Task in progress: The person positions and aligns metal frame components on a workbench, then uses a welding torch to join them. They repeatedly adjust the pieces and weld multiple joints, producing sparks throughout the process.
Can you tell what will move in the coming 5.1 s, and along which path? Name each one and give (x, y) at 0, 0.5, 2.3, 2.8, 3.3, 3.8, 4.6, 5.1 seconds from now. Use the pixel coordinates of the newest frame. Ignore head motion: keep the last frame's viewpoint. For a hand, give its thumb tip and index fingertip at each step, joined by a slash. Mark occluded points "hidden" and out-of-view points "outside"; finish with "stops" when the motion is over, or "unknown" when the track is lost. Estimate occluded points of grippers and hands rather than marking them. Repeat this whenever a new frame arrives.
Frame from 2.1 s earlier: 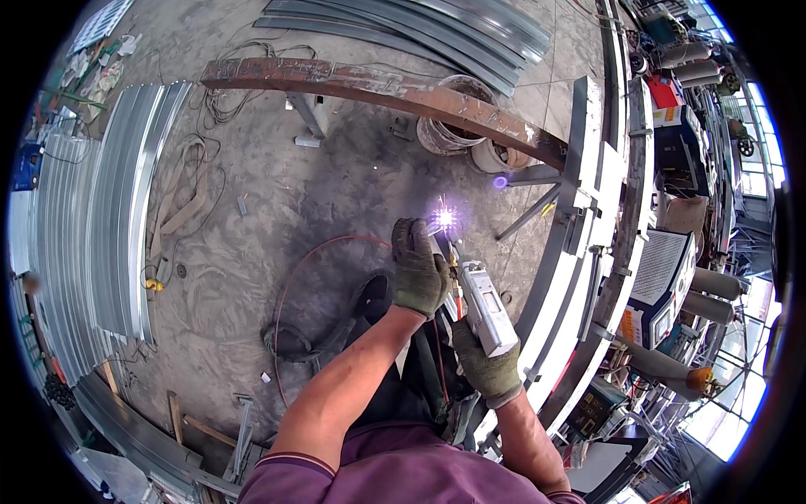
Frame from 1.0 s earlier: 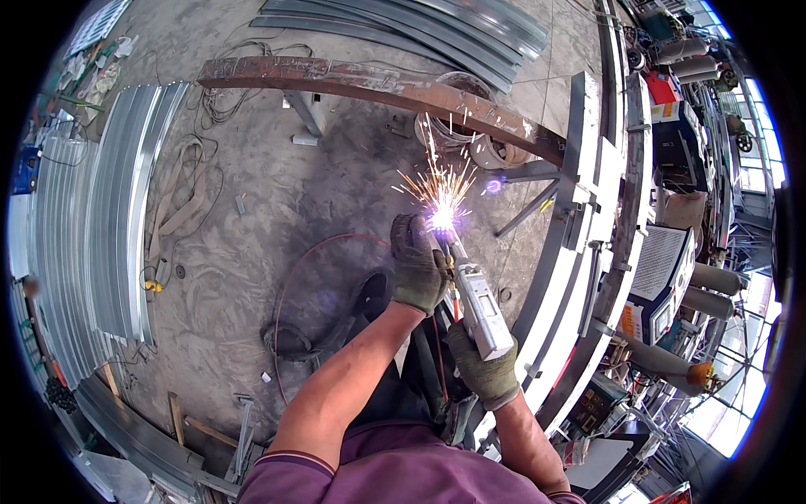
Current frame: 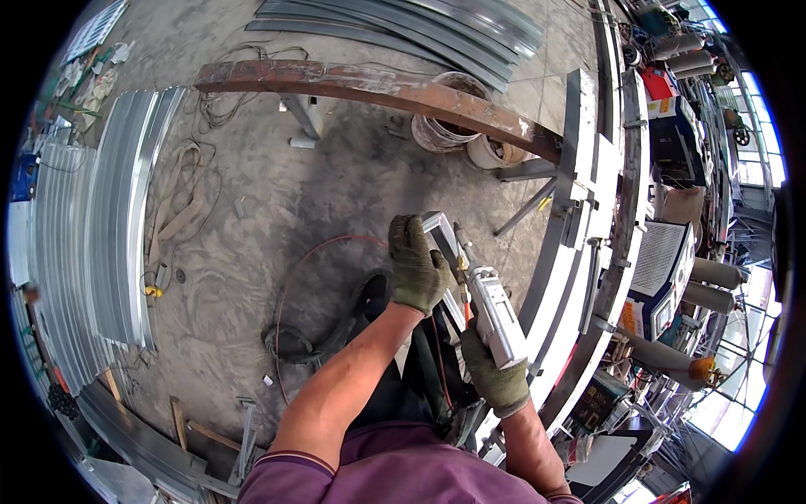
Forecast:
handheld silver welding torch: (494, 311) (487, 298) (483, 300) (481, 303) (478, 307) (478, 309) (560, 308) (588, 311)
narrow rectangular metal tube frame: (453, 306) (453, 302) (451, 303) (452, 304) (451, 306) (454, 306) (503, 341) (503, 341)
left hand: (432, 252)/(416, 216) (433, 253)/(417, 217) (435, 251)/(418, 215) (437, 246)/(422, 215) (433, 252)/(421, 215) (439, 257)/(410, 216) (459, 334)/(451, 318) (489, 362)/(485, 346)
right hand: (466, 336)/(472, 327) (462, 322)/(468, 307) (457, 325)/(464, 307) (453, 332)/(461, 310) (453, 337)/(460, 317) (456, 337)/(463, 320) (531, 333)/(534, 322) (558, 336)/(563, 328)

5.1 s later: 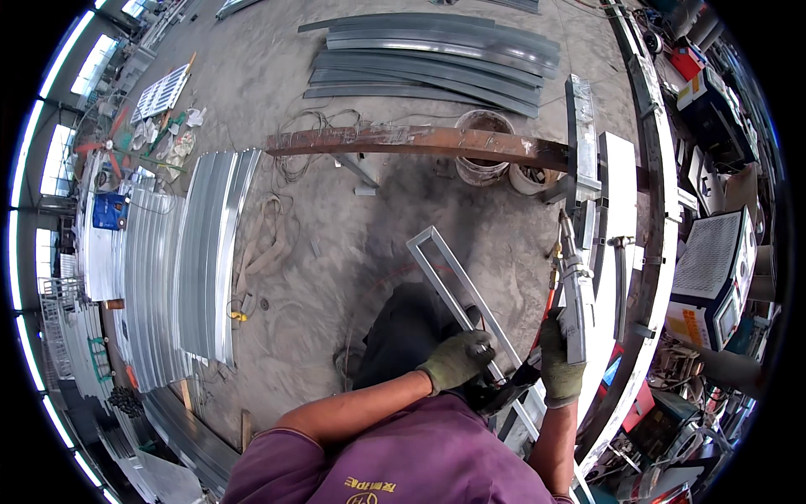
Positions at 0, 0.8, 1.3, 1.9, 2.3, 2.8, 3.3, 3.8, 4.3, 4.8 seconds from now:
handheld silver welding torch: (576, 300) (466, 317) (450, 318) (448, 313) (448, 309) (448, 308) (448, 309) (448, 314) (447, 317) (464, 325)
left hand: (492, 357)/(493, 344) (438, 398)/(440, 395) (425, 398)/(427, 393) (420, 393)/(423, 389) (427, 388)/(430, 385) (426, 387)/(432, 384) (428, 387)/(431, 386) (426, 394)/(432, 389) (424, 394)/(429, 391) (438, 405)/(447, 396)
right hand: (544, 326)/(550, 317) (431, 325)/(436, 327) (416, 326)/(423, 318) (415, 319)/(422, 312) (419, 317)/(425, 313) (419, 315)/(426, 311) (415, 316)/(428, 308) (415, 318)/(425, 311) (414, 324)/(425, 318) (430, 329)/(434, 326)

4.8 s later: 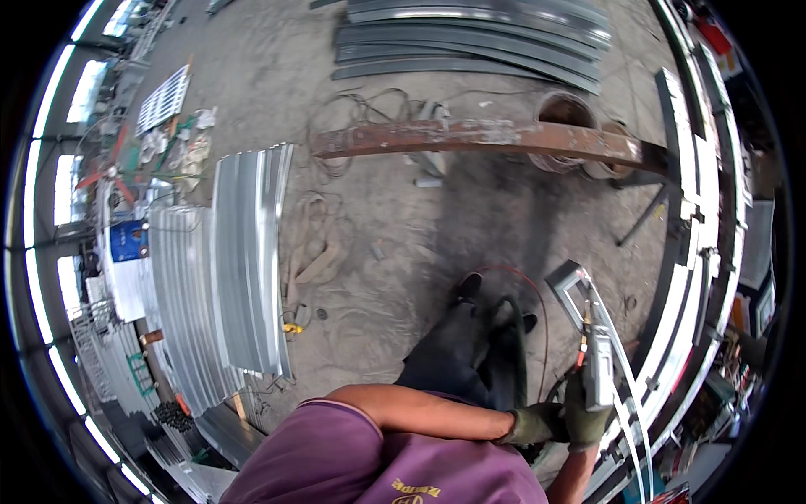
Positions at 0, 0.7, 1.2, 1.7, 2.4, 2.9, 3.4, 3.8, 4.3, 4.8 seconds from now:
handheld silver welding torch: (598, 362) (648, 348) (599, 386) (519, 361) (493, 335) (495, 328) (494, 324) (492, 323) (487, 323) (483, 323)
left hand: (571, 438)/(571, 423) (596, 416)/(591, 391) (535, 441)/(529, 430) (438, 399)/(448, 383) (399, 340)/(410, 331) (398, 329)/(411, 317) (402, 326)/(419, 310) (400, 322)/(412, 312) (396, 321)/(410, 308) (395, 326)/(400, 304)
right hand: (577, 378)/(581, 374) (619, 368)/(621, 352) (576, 382)/(580, 380) (498, 347)/(502, 348) (484, 316)/(492, 316) (486, 306)/(489, 307) (484, 299)/(488, 301) (481, 296)/(485, 300) (476, 296)/(481, 299) (473, 297)/(481, 299)

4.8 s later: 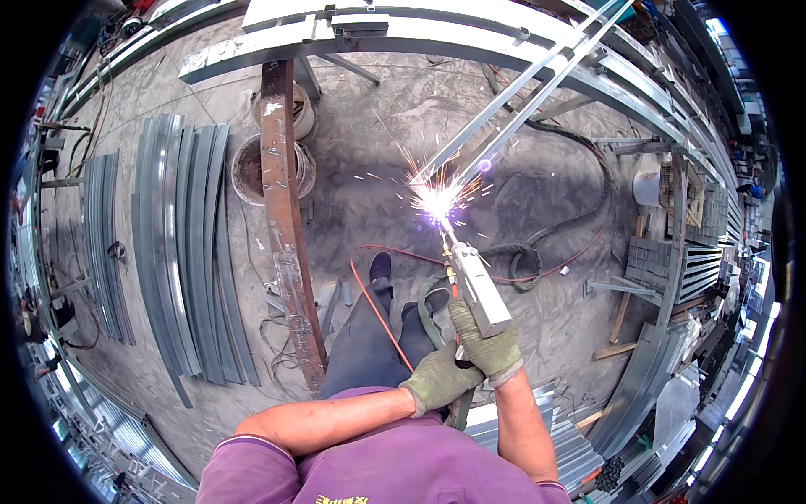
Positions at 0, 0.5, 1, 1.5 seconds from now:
handheld silver welding torch: (477, 285) (462, 299) (521, 314) (484, 323)
narrow rectangular metal tube frame: (518, 110) (518, 110) (557, 87) (517, 101)
left hand: (484, 370)/(464, 356) (477, 385)/(466, 370) (478, 173)/(453, 123) (464, 160)/(440, 116)
right hand: (452, 313)/(453, 299) (449, 322)/(453, 315) (498, 340)/(505, 332) (470, 344)/(480, 333)

